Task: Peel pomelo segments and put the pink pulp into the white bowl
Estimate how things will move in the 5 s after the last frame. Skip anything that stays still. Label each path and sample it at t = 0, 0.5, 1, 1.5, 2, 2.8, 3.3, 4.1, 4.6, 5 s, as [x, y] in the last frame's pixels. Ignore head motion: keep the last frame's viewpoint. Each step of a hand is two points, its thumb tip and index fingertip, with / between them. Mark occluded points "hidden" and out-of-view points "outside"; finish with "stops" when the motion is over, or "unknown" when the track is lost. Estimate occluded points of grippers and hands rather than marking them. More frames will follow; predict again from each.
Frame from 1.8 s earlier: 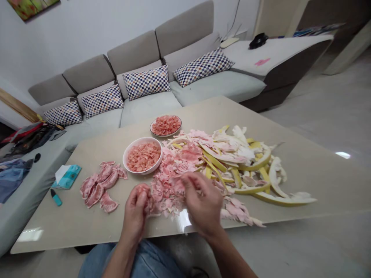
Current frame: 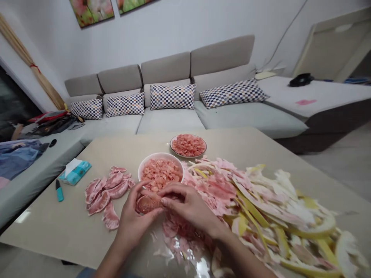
pink pomelo segment: [148, 203] [142, 198] [143, 197] [143, 198] [147, 205] [148, 203] [144, 200] [145, 194] [142, 190] [148, 184]
left hand: [160, 207]/[149, 183] [153, 202]/[144, 183] [152, 203]/[148, 187] [150, 201]/[148, 186] [157, 211]/[152, 187] [157, 211]/[151, 189] [154, 205]/[150, 190] [147, 193]/[149, 185] [143, 184]/[144, 180] [151, 179]/[152, 174]
right hand: [161, 199]/[158, 197] [152, 198]/[151, 193] [156, 191]/[155, 194] [162, 185]/[158, 180] [152, 199]/[152, 198] [155, 194]/[154, 196] [160, 183]/[161, 188] [152, 196]/[147, 185] [161, 172]/[158, 169] [153, 183]/[148, 175]

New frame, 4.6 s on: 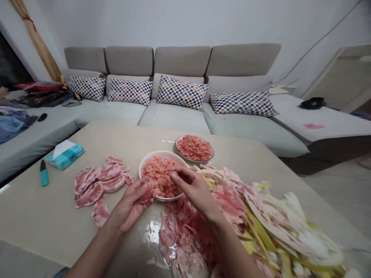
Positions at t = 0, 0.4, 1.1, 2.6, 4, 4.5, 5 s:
pink pomelo segment: [145, 192] [154, 186] [151, 186] [152, 185] [152, 189] stops
left hand: [148, 186]/[148, 180] [159, 182]/[159, 174] [155, 182]/[152, 174] [159, 180]/[165, 178] [159, 178]/[160, 178] [158, 177]/[158, 178] [157, 175]/[155, 176]
right hand: [171, 175]/[166, 170] [162, 188]/[157, 177] [167, 179]/[167, 175] [162, 178]/[160, 176] [165, 181]/[157, 170] [170, 178]/[164, 177] [157, 193]/[152, 186]

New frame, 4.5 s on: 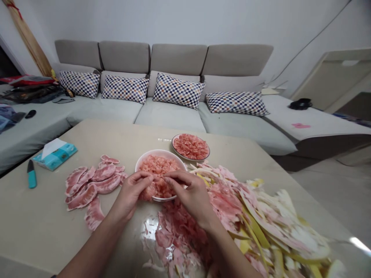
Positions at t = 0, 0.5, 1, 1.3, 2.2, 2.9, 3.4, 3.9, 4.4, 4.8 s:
pink pomelo segment: [147, 191] [146, 190] [146, 190] [152, 195] [157, 220] [148, 215] [146, 200] [143, 191] [144, 190] [140, 198]
left hand: [155, 177]/[154, 179] [154, 176]/[152, 176] [153, 175]/[151, 176] [161, 182]/[161, 184] [179, 231]/[176, 231] [149, 188]/[153, 193] [157, 206]/[150, 191] [147, 192]/[145, 181] [146, 190]/[142, 180] [144, 187]/[146, 182]
right hand: [168, 178]/[161, 177] [153, 194]/[149, 187] [172, 183]/[164, 182] [168, 180]/[162, 178] [174, 189]/[173, 188] [152, 206]/[149, 207] [158, 197]/[157, 201] [164, 180]/[160, 181] [157, 190]/[157, 184] [163, 189]/[161, 181]

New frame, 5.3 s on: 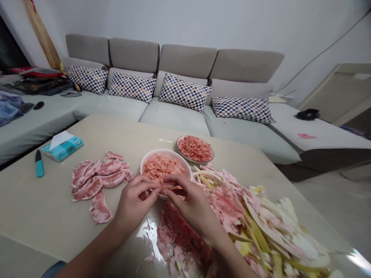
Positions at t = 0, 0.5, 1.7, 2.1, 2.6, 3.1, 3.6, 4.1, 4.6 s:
pink pomelo segment: [146, 194] [148, 194] [158, 217] [156, 203] [145, 204] [153, 193] [163, 191] stops
left hand: [158, 189]/[163, 187] [157, 189]/[164, 190] [175, 203]/[175, 213] [153, 182]/[160, 185] [140, 176]/[154, 177] [154, 191]/[151, 172] [159, 196]/[156, 183] [161, 206]/[164, 194] [154, 188]/[160, 187]
right hand: [166, 190]/[162, 181] [165, 191]/[161, 182] [182, 176]/[175, 173] [175, 183]/[169, 185] [158, 211]/[152, 209] [163, 201]/[159, 197] [170, 195]/[166, 183] [173, 190]/[171, 183] [170, 192]/[169, 187]

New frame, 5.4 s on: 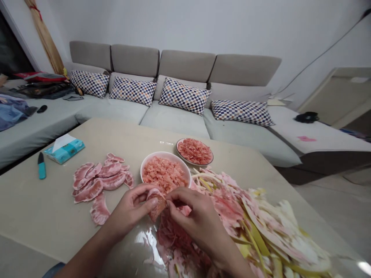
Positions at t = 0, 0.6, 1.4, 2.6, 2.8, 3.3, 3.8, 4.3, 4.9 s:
pink pomelo segment: [156, 204] [153, 212] [156, 214] [154, 217] [155, 214] [157, 201] [154, 197] [145, 198] [147, 196]
left hand: [159, 200]/[161, 190] [155, 206]/[160, 199] [157, 205]/[160, 196] [154, 207]/[158, 202] [153, 209]/[158, 204] [160, 202]/[159, 192] [151, 194]/[154, 184] [162, 199]/[160, 199] [157, 196]/[155, 198]
right hand: [173, 203]/[165, 207] [171, 208]/[165, 211] [167, 201]/[163, 207] [166, 202]/[164, 208] [166, 197]/[165, 204] [165, 192]/[166, 203] [173, 184]/[172, 192] [179, 187]/[174, 193] [178, 207]/[182, 225]

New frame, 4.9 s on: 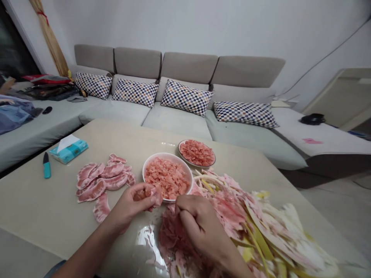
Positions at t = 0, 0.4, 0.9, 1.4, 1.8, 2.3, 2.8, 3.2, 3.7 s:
pink pomelo segment: [150, 196] [149, 200] [154, 198] [156, 199] [157, 195] [156, 198] [152, 199] [151, 202] [154, 205]
left hand: [159, 197]/[157, 198] [162, 206]/[160, 202] [157, 196]/[159, 195] [158, 191]/[161, 191] [158, 194]/[156, 192] [152, 192]/[155, 189] [148, 185]/[150, 184] [152, 188]/[157, 191] [155, 195]/[158, 191]
right hand: [180, 208]/[184, 226] [161, 199]/[159, 193] [175, 180]/[167, 175] [160, 191]/[158, 192] [164, 192]/[164, 200] [167, 192]/[167, 200] [179, 190]/[176, 194] [184, 212]/[174, 211] [168, 205]/[158, 202]

